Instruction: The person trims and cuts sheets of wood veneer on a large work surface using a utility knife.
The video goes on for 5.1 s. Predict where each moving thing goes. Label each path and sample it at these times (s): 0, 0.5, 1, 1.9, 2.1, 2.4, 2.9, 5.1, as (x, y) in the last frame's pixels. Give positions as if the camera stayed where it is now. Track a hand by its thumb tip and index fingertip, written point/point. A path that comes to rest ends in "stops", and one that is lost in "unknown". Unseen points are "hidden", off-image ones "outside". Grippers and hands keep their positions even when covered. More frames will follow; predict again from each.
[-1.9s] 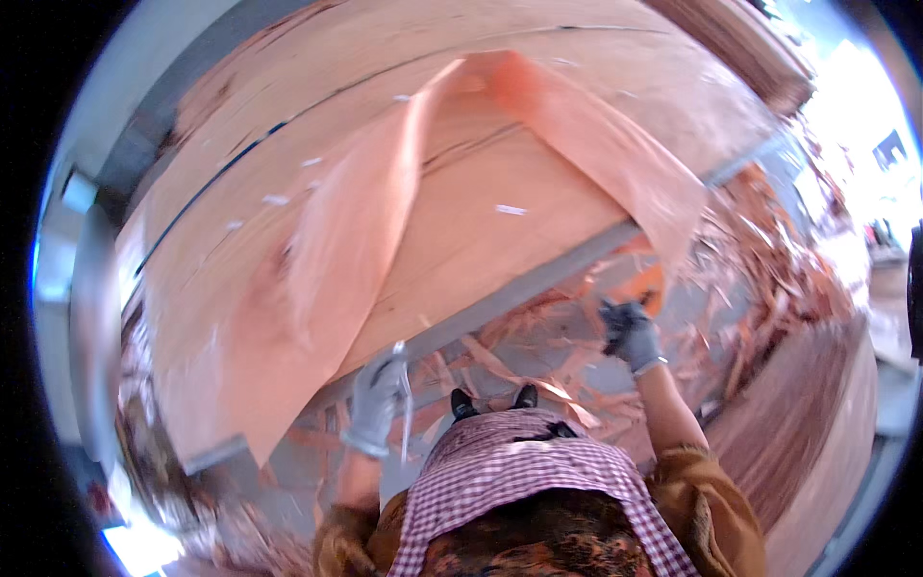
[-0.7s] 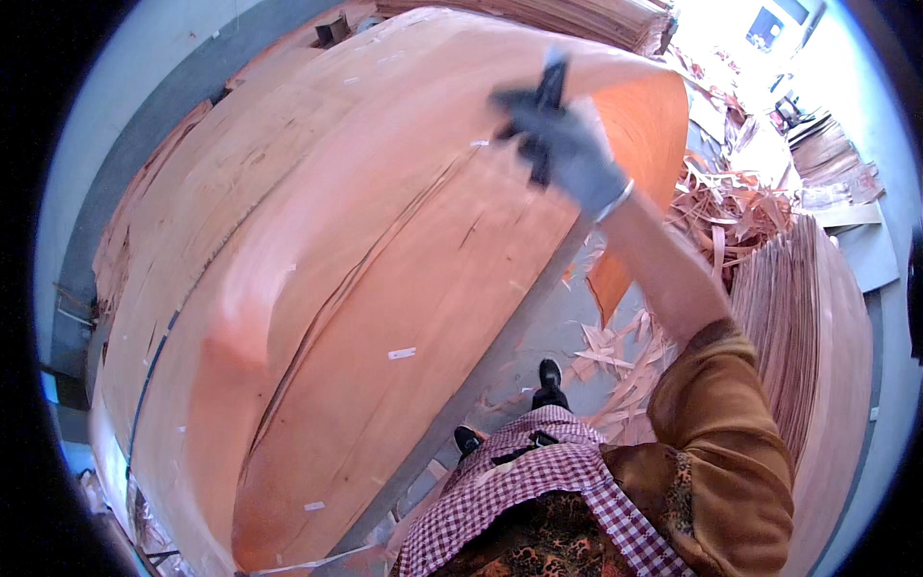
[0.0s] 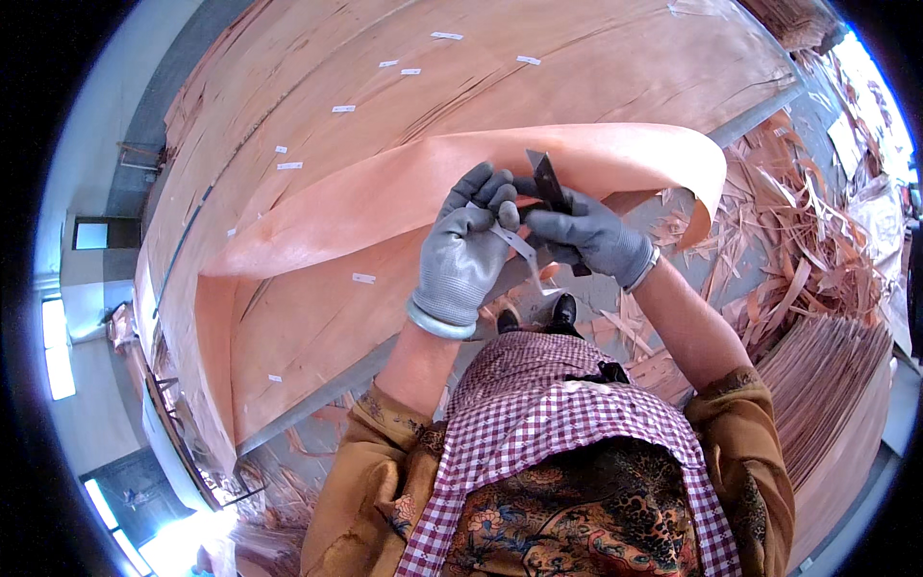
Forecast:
long wood veneer sheet: (353, 205) (365, 209) (379, 178) (457, 109) (540, 61) (513, 127) (523, 161) outside
black utility knife: (551, 190) (619, 233) (642, 387) (787, 162) (818, 41) (706, 96) (688, 122) hidden
white paper tape strip: (522, 251) (570, 249) (636, 357) (686, 313) (697, 303) (713, 286) stops
left hand: (478, 217)/(484, 169) (505, 236)/(497, 178) (434, 144)/(448, 97) (392, 158)/(407, 112) (363, 174)/(369, 129) (346, 263)/(345, 228) (382, 295)/(377, 260) unknown
right hand: (532, 217)/(506, 200) (595, 268)/(589, 263) (624, 414)/(621, 398) (781, 141)/(775, 121) (798, 37)/(784, 22) (695, 108)/(685, 92) (680, 134)/(671, 129) (439, 381)/(383, 370)

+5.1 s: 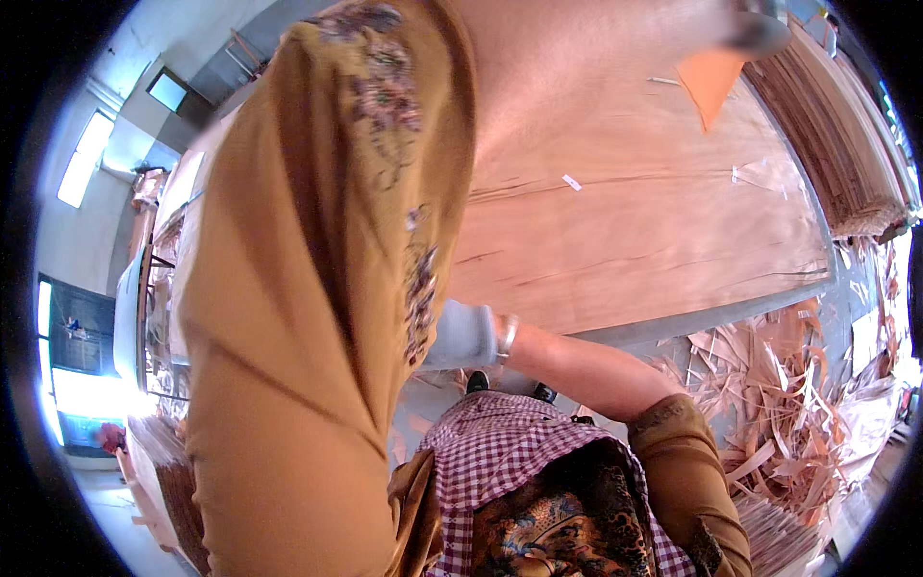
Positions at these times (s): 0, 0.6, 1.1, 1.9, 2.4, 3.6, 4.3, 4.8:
long wood veneer sheet: (710, 79) (632, 108) (373, 49) (359, 127) (375, 118) (574, 220) (591, 240) (473, 274)
black utility knife: hidden hidden hidden (414, 307) (737, 146) (778, 242) (785, 282) (726, 286)
left hand: outside outside (282, 220)/(284, 223) (241, 306)/(234, 311) (236, 325)/(233, 331) (301, 331)/(303, 332) (315, 330)/(315, 332) (325, 342)/(326, 336)
right hand: (379, 336)/(350, 310) (711, 145)/(709, 124) (722, 112)/(706, 105) (430, 313)/(406, 259) (736, 145)/(730, 127) (778, 254)/(781, 244) (786, 294)/(786, 288) (723, 281)/(716, 265)

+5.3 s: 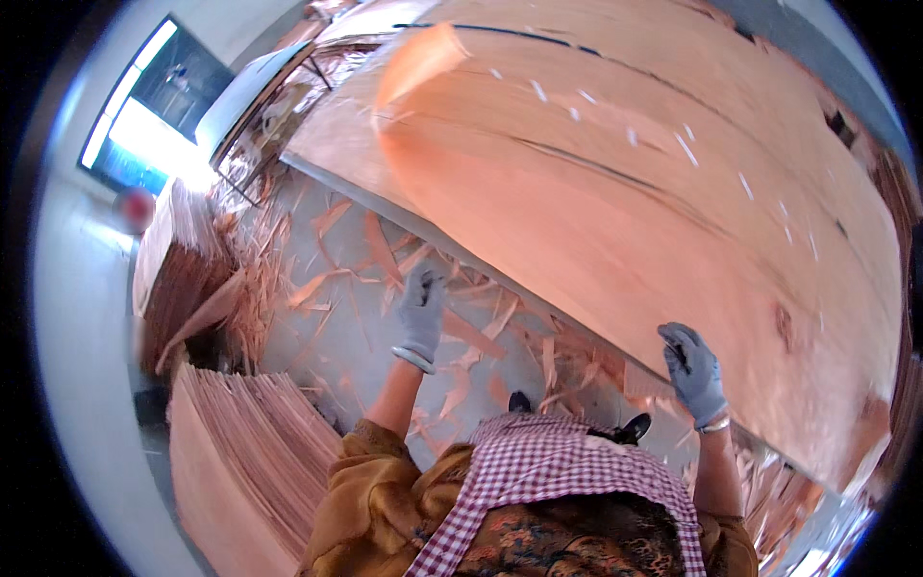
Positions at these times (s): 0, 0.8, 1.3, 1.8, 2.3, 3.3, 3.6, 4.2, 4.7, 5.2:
long wood veneer sheet: (635, 252) (478, 213) (443, 191) (383, 176) (373, 170) (363, 171) (603, 303) stops
black utility knife: (679, 353) (634, 285) (648, 254) (427, 183) (409, 174) (309, 152) (384, 179) (485, 227) (583, 275) (757, 398)
left hand: (443, 283)/(437, 266) (363, 201)/(352, 189) (334, 185)/(334, 177) (311, 160)/(302, 154) (312, 163)/(304, 156) (316, 164)/(304, 156) (309, 164)/(299, 156) (368, 205)/(367, 177) (530, 265)/(539, 230) (509, 283)/(527, 236)
right hand: (672, 347)/(669, 330) (618, 309)/(628, 285) (628, 259)/(636, 252) (421, 191)/(424, 187) (404, 183)/(408, 179) (311, 156)/(320, 155) (381, 182)/(391, 181) (495, 246)/(500, 242) (601, 305)/(603, 292) (763, 419)/(759, 410)

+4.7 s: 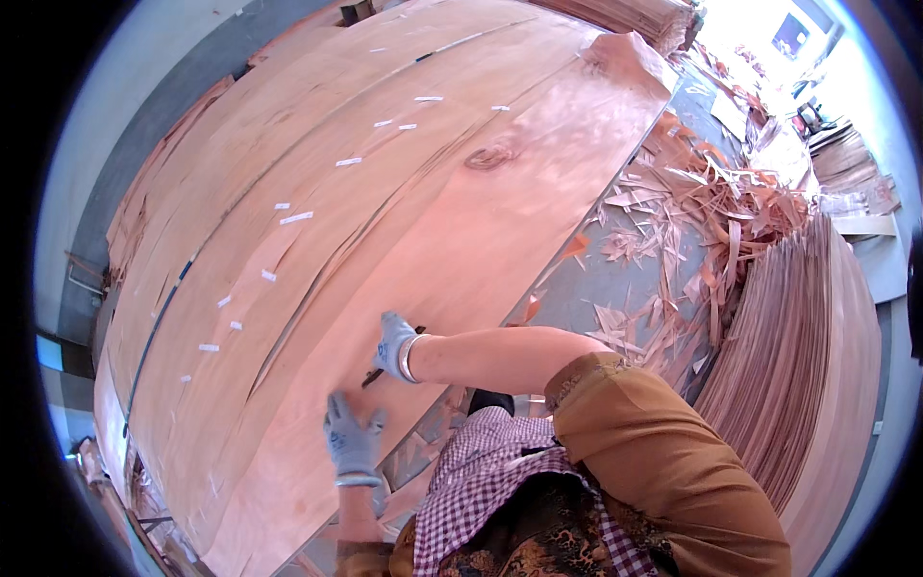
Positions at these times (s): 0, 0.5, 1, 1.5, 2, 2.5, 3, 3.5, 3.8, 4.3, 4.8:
long wood veneer sheet: (425, 267) (425, 267) (425, 267) (425, 267) (425, 267) (425, 267) (425, 267) (598, 104) (609, 97) (623, 91) (632, 58)
black utility knife: (375, 375) (540, 201) (559, 172) (634, 114) (642, 109) (656, 85) (664, 55) (615, 20) (625, 19) (680, 68) (625, 13)
left hand: (359, 423)/(327, 404) (374, 445)/(330, 418) (574, 210)/(532, 201) (563, 276)/(520, 252) (663, 115)/(640, 102) (656, 121)/(630, 103) stops
right hand: (407, 364)/(396, 358) (562, 195)/(553, 198) (570, 166)/(572, 169) (645, 106)/(643, 108) (655, 106)/(650, 109) (661, 79)/(659, 81) (667, 60)/(665, 60) (619, 30)/(619, 31) (629, 26)/(627, 28) (687, 74)/(676, 78) (633, 20)/(623, 23)

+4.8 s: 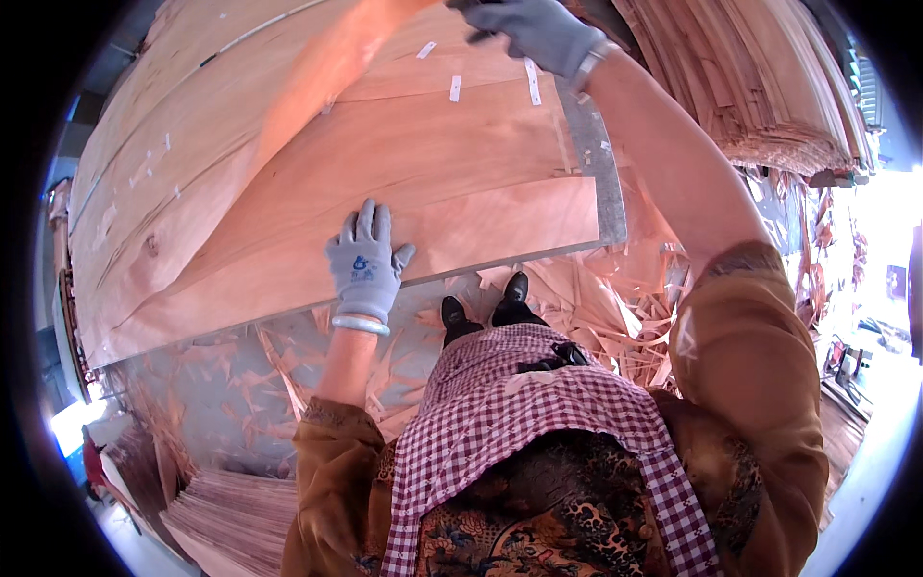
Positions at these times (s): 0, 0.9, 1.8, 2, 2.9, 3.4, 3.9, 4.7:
long wood veneer sheet: (245, 188) (255, 229) stops
black utility knife: (469, 4) (627, 310) (462, 183) (461, 185) (467, 188) (520, 187) (523, 211) (516, 216)
white paper tape strip: hidden (621, 352) (482, 250) (480, 251) (449, 207) (468, 211) (476, 221) (478, 224)
left hand: (402, 249)/(381, 209) (410, 248)/(401, 206) (413, 250)/(427, 202) (413, 248)/(435, 211) (412, 248)/(419, 208) (409, 248)/(414, 205) (431, 242)/(425, 197) (435, 239)/(429, 199)
right hand: (471, 29)/(455, 32) (624, 343)/(616, 336) (436, 211)/(447, 207) (441, 215)/(450, 201) (465, 208)/(469, 201) (506, 212)/(510, 222) (511, 234)/(511, 236) (508, 239)/(502, 230)

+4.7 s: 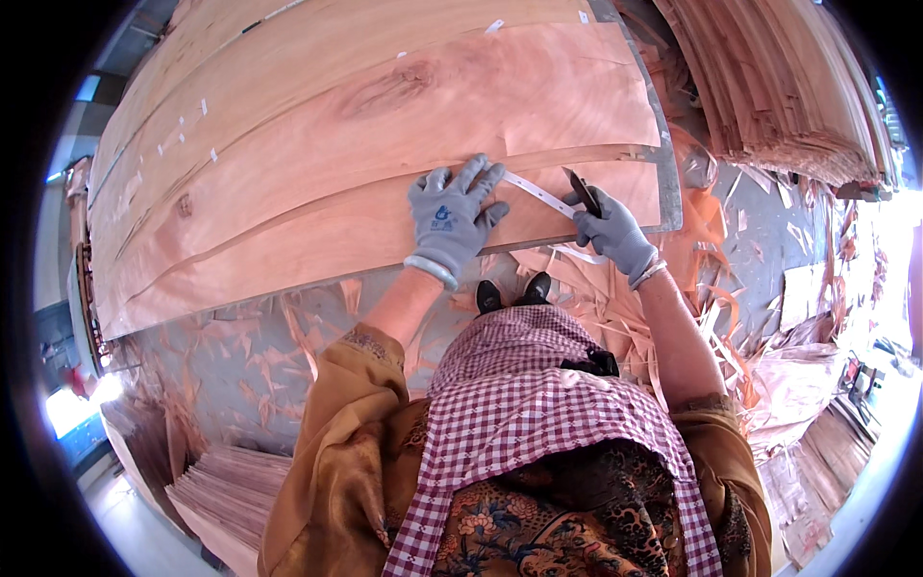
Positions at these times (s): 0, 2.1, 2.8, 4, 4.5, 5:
black utility knife: (583, 193) (654, 205) (664, 184) (685, 185) (646, 183) (641, 184)
white paper tape strip: (545, 198) (632, 184) (639, 176) (660, 165) (621, 172) (619, 177)
left hand: (500, 210)/(498, 168) (563, 213)/(589, 187) (580, 199)/(603, 176) (581, 198)/(604, 163) stops
right hand: (574, 215)/(567, 206) (636, 211)/(631, 203) (647, 190)/(641, 178) (666, 193)/(658, 178) (632, 198)/(628, 183) (627, 201)/(629, 189)

